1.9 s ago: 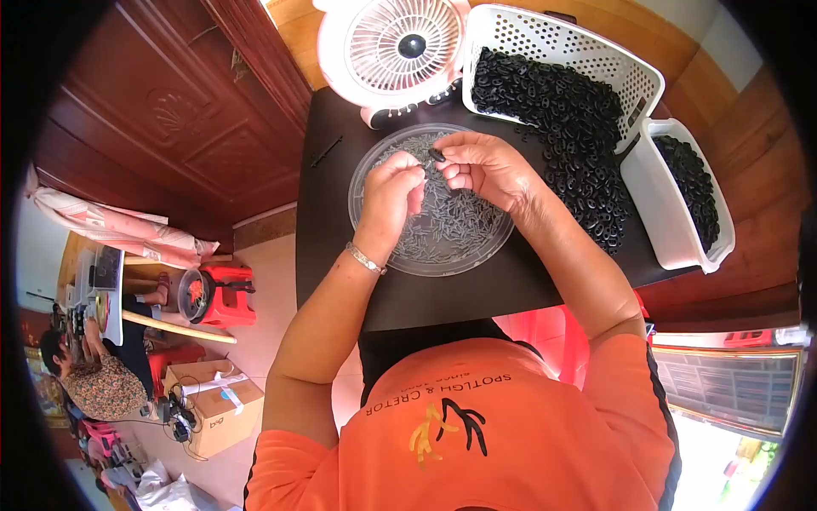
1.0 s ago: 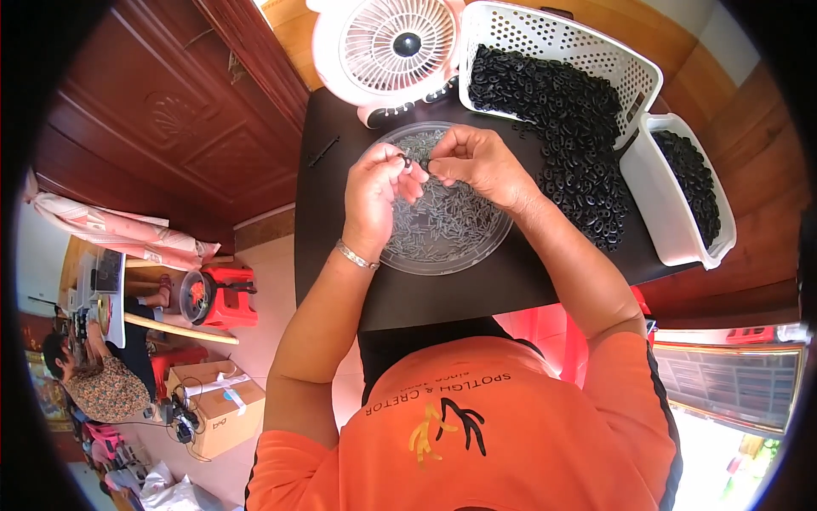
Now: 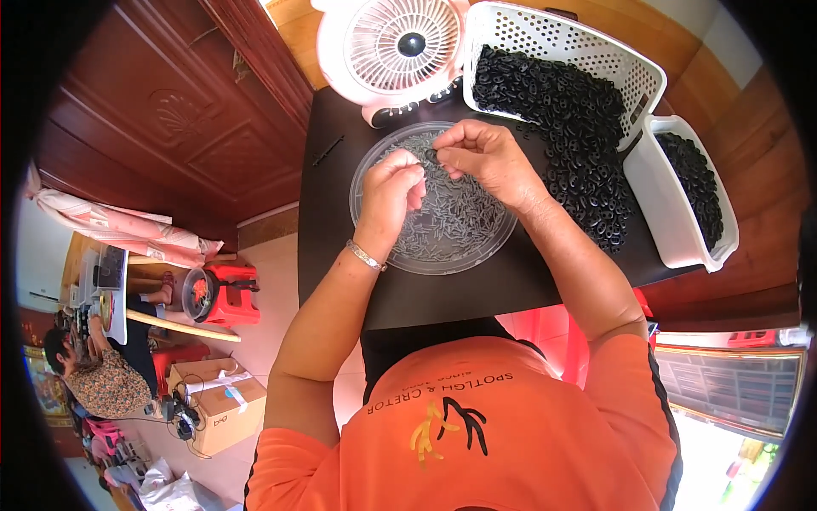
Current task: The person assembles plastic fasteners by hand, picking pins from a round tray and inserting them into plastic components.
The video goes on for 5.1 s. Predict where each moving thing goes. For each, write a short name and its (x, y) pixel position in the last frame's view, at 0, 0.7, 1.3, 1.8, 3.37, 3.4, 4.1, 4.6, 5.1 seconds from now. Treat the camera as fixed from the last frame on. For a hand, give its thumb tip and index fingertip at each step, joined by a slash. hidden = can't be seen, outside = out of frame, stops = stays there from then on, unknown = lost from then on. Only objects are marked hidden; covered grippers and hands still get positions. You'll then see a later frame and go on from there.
black plastic fastener base: hidden (419, 163) (423, 169) (423, 170) (433, 153) (438, 145) hidden hidden hidden
right hand: (442, 157)/(439, 151) (426, 176)/(424, 158) (429, 182)/(431, 159) (424, 186)/(425, 160) (430, 170)/(437, 143) (433, 164)/(442, 136) (608, 104)/(610, 95) (528, 131)/(519, 129) (549, 150)/(543, 147)

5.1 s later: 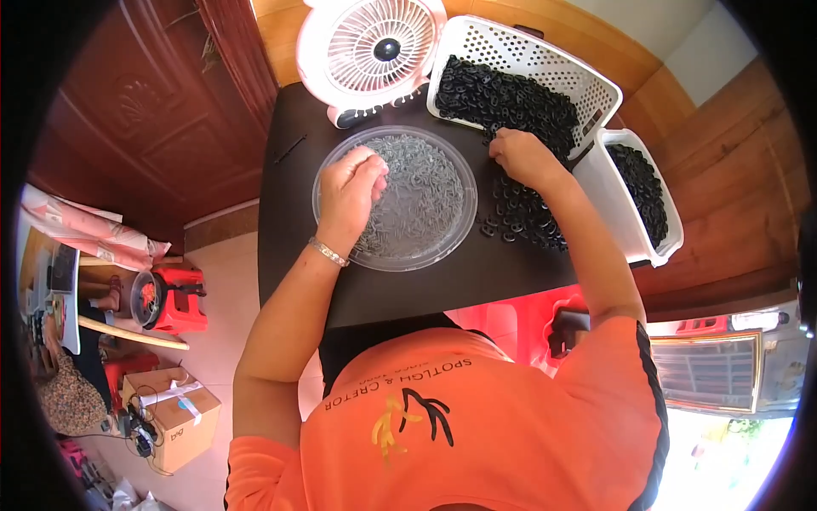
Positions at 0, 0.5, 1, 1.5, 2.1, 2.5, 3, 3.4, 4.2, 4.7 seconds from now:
black plastic fastener base: hidden hidden (495, 137) hidden hidden hidden (384, 170) stops
right hand: (503, 157)/(497, 153) (504, 148)/(495, 146) (508, 142)/(504, 137) (499, 149)/(497, 149) (409, 160)/(407, 151) (391, 173)/(386, 161) (388, 181)/(387, 165) (394, 174)/(396, 162) (393, 174)/(397, 163) (415, 172)/(416, 156)

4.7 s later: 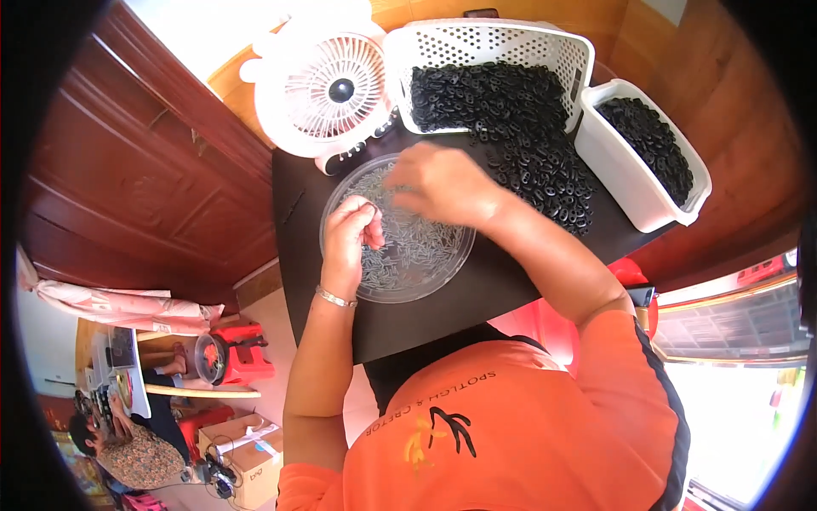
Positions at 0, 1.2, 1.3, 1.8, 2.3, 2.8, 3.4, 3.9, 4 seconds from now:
black plastic fastener base: (370, 204) (346, 189) (347, 190) (374, 199) (377, 203) (378, 203) (374, 199) (388, 203) (388, 203)
left hand: (366, 205)/(375, 216) (347, 193)/(356, 200) (347, 194)/(357, 203) (374, 203)/(384, 210) (376, 207)/(384, 216) (378, 209)/(385, 214) (374, 203)/(382, 212) (387, 209)/(386, 208) (388, 209)/(387, 208)
right hand: (401, 200)/(398, 184) (399, 226)/(401, 222) (399, 223)/(400, 216) (391, 190)/(407, 202) (385, 200)/(396, 213) (384, 200)/(397, 218) (385, 195)/(391, 203) (385, 190)/(395, 209) (385, 190)/(395, 209)

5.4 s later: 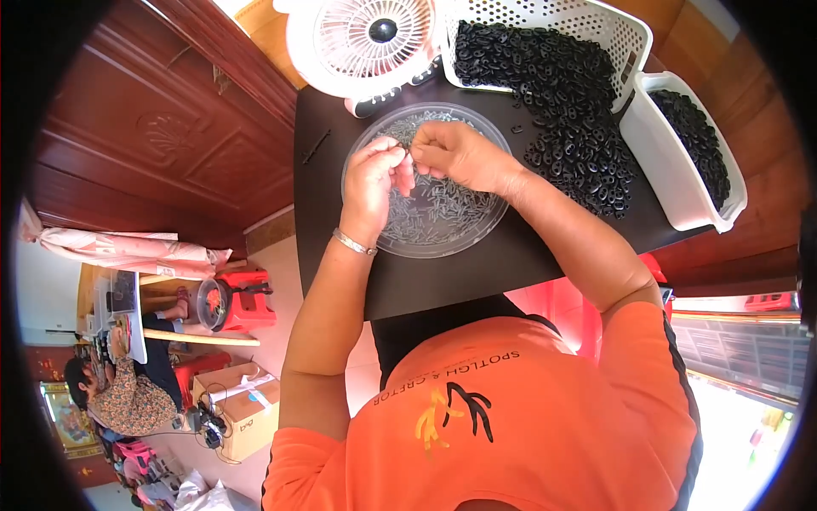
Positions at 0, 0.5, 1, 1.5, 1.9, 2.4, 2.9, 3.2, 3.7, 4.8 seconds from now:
right hand: (415, 154)/(423, 164) (422, 130)/(430, 145) (420, 142)/(422, 145) (422, 147)/(426, 147) (427, 147)/(429, 144) (542, 111)/(537, 108) (538, 117)/(537, 113) (523, 112)/(522, 105) (417, 132)/(407, 130) (415, 151)/(409, 148)

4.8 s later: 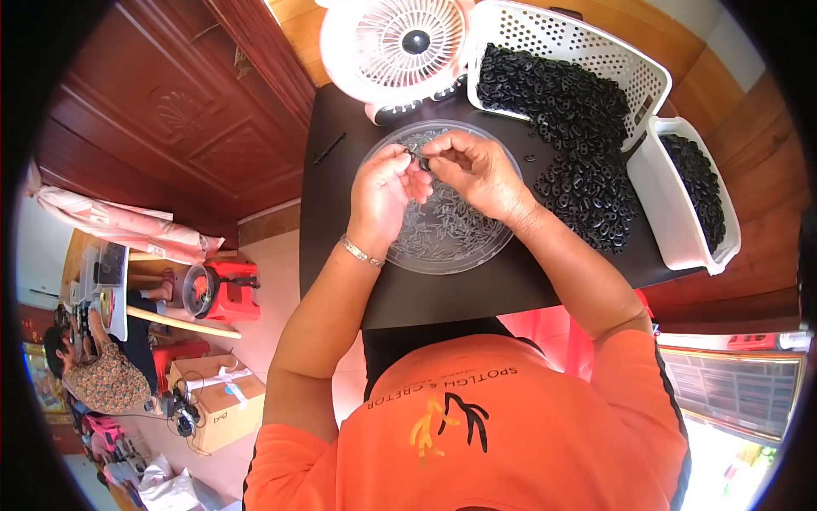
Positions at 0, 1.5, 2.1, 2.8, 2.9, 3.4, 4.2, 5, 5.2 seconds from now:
black plastic fastener base: (410, 153) hidden (422, 161) (423, 162) (423, 164) stops
left hand: (404, 155)/(410, 164) (418, 164)/(423, 175) (421, 164)/(429, 178) (413, 162)/(426, 169) (412, 160)/(427, 168) (416, 160)/(430, 169) (413, 164)/(428, 175) stops
right hand: (433, 167)/(427, 163) (443, 157)/(437, 144) (436, 163)/(429, 152) (430, 179)/(431, 153) (432, 179)/(432, 154) (428, 185)/(426, 155) stops

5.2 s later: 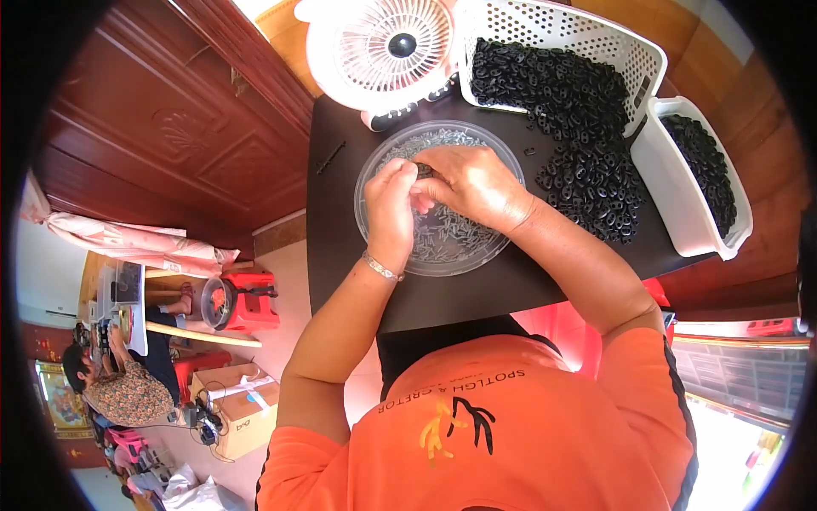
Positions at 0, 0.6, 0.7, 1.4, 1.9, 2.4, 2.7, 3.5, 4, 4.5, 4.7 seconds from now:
left hand: (410, 166)/(423, 177) (408, 167)/(420, 178) (406, 163)/(419, 175) (405, 160)/(413, 173) (410, 161)/(416, 175) (422, 155)/(424, 166) (416, 158)/(415, 170) (409, 154)/(414, 160) (402, 151)/(409, 162) (403, 151)/(408, 162) (408, 153)/(412, 162)
right hand: (422, 189)/(422, 162) (418, 186)/(431, 175) (417, 184)/(427, 172) (662, 51)/(661, 46) (544, 184)/(519, 193) outside (260, 493)/outside (452, 333)/(450, 337) (593, 153)/(589, 143) (537, 151)/(537, 141) (540, 153)/(541, 143)

